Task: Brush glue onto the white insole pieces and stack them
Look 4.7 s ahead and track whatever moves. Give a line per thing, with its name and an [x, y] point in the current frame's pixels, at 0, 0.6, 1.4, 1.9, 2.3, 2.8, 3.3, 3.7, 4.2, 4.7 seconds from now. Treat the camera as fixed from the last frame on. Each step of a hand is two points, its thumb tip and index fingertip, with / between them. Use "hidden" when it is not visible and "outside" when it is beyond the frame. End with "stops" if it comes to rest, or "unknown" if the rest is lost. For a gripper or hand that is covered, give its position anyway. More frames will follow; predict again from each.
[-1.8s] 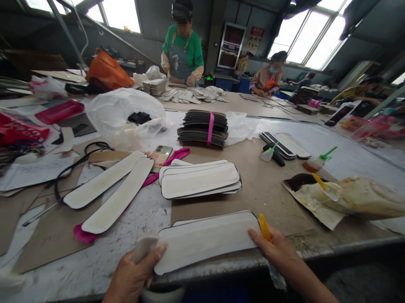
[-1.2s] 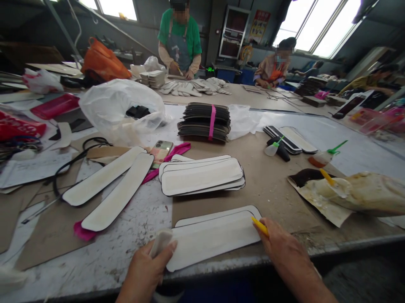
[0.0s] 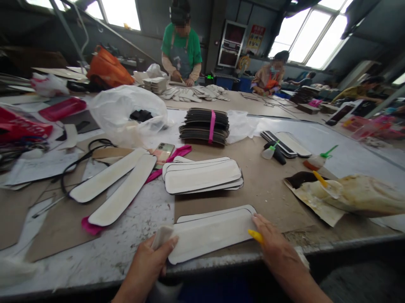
yellow-handled glue brush: [275, 248] [269, 226] [270, 236] [271, 232] [268, 228] [272, 229] [277, 216] [267, 188] [274, 235] [262, 226]
white insole piece with black edge: [212, 235] [215, 231] [217, 233] [218, 231] [215, 231] [215, 230] [211, 211] [201, 175] stops
white insole piece with black edge: [214, 214] [214, 214] [214, 214] [214, 214] [214, 214] [214, 214] [214, 214] [214, 214] [218, 229] [219, 227]
bunch of white fabric strips: [163, 240] [152, 243] [158, 243] [158, 237] [151, 236] [155, 233] [149, 217] [144, 193] [165, 225] [172, 238]
left hand: [180, 234]/[171, 251] [171, 238]/[163, 252] [174, 237]/[165, 251] [177, 233]/[165, 253] [171, 234]/[160, 259] [173, 228]/[164, 251] [169, 216]/[152, 241] [163, 185]/[159, 189] [178, 223]/[174, 227] [186, 238]/[181, 266]
right hand: [268, 237]/[252, 220] [253, 216]/[254, 225] [253, 225]/[255, 235] [251, 218]/[256, 231] [252, 217]/[257, 232] [255, 216]/[263, 235] [256, 204]/[255, 214] [249, 173]/[248, 177] [257, 227]/[260, 232] [258, 214]/[244, 219]

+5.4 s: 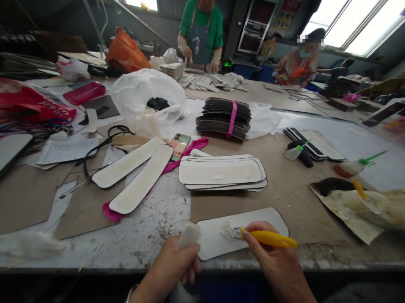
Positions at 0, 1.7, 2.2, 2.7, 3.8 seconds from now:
yellow-handled glue brush: [259, 237] [402, 198] outside [328, 229] [300, 240]
white insole piece with black edge: [240, 232] hidden hidden [257, 238] [239, 237]
right hand: [246, 232]/[247, 235] [397, 192]/[401, 198] [400, 207]/outside [304, 226]/[297, 224] [285, 234]/[285, 233]

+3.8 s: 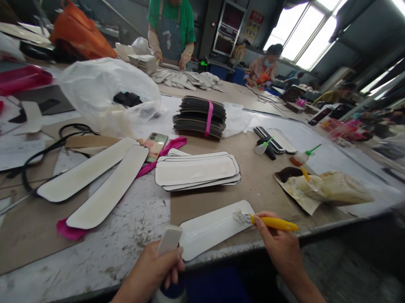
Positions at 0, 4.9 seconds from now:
white insole piece with black edge: [216, 229] [242, 207]

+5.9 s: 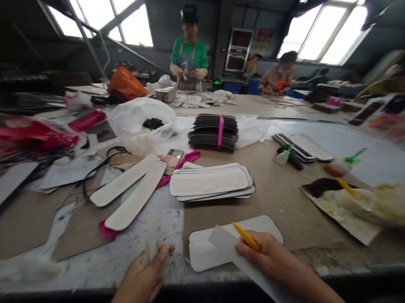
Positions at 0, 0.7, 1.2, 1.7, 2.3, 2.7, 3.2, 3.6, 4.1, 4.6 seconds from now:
yellow-handled glue brush: [253, 244] [217, 231] [214, 232] [215, 233] [277, 231] [274, 227] [273, 226] [296, 226] [294, 240] [281, 224]
white insole piece with black edge: [235, 240] [235, 240] [236, 239] [232, 242] [228, 245] [227, 246] [226, 246] [231, 244] [239, 245] [227, 237]
bunch of white fabric strips: [152, 246] [174, 246] [181, 241] [182, 241] [183, 240] [185, 241] [185, 240] [186, 240] [173, 244] [155, 236]
single white fabric strip: [247, 263] [238, 260] [234, 259] [235, 260] [226, 243] [225, 245] [223, 246] [230, 244] [240, 244] [228, 236]
left hand: [167, 242]/[169, 252] [189, 244]/[185, 261] [196, 244]/[190, 254] unknown
right hand: [237, 243]/[249, 255] [216, 245]/[221, 251] [214, 243]/[217, 246] [216, 243]/[217, 244] [276, 235]/[274, 239] [272, 230]/[270, 233] [268, 230]/[268, 232] [282, 223]/[284, 234] [274, 231]/[286, 249] [266, 219]/[272, 234]

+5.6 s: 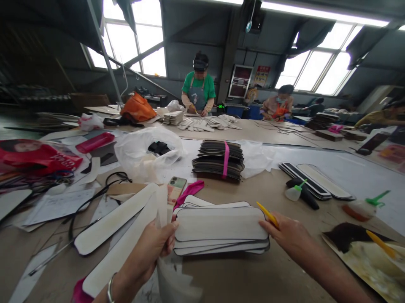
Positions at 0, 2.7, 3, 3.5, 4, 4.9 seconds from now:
yellow-handled glue brush: [273, 221] hidden [397, 249] stops
white insole piece with black edge: [220, 224] [217, 224] [218, 224] [219, 234] hidden hidden
bunch of white fabric strips: [165, 227] [171, 248] [171, 247] stops
single white fabric strip: [220, 224] [217, 224] [218, 224] [219, 234] hidden hidden
stack of white insole pieces: [220, 233] [220, 233] [222, 233] [222, 232] [218, 268] [229, 296]
left hand: [182, 220]/[176, 222] [162, 244]/[162, 228] [193, 214]/[182, 205] [198, 206]/[189, 198] [185, 281]/[177, 231] unknown

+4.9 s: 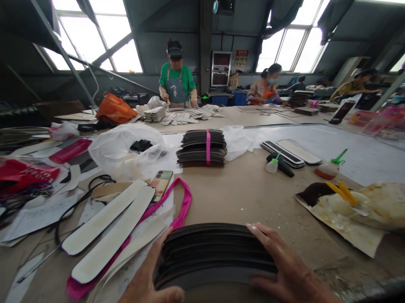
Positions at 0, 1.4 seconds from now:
right hand: [261, 273]/[251, 229] [228, 289]/[226, 230]

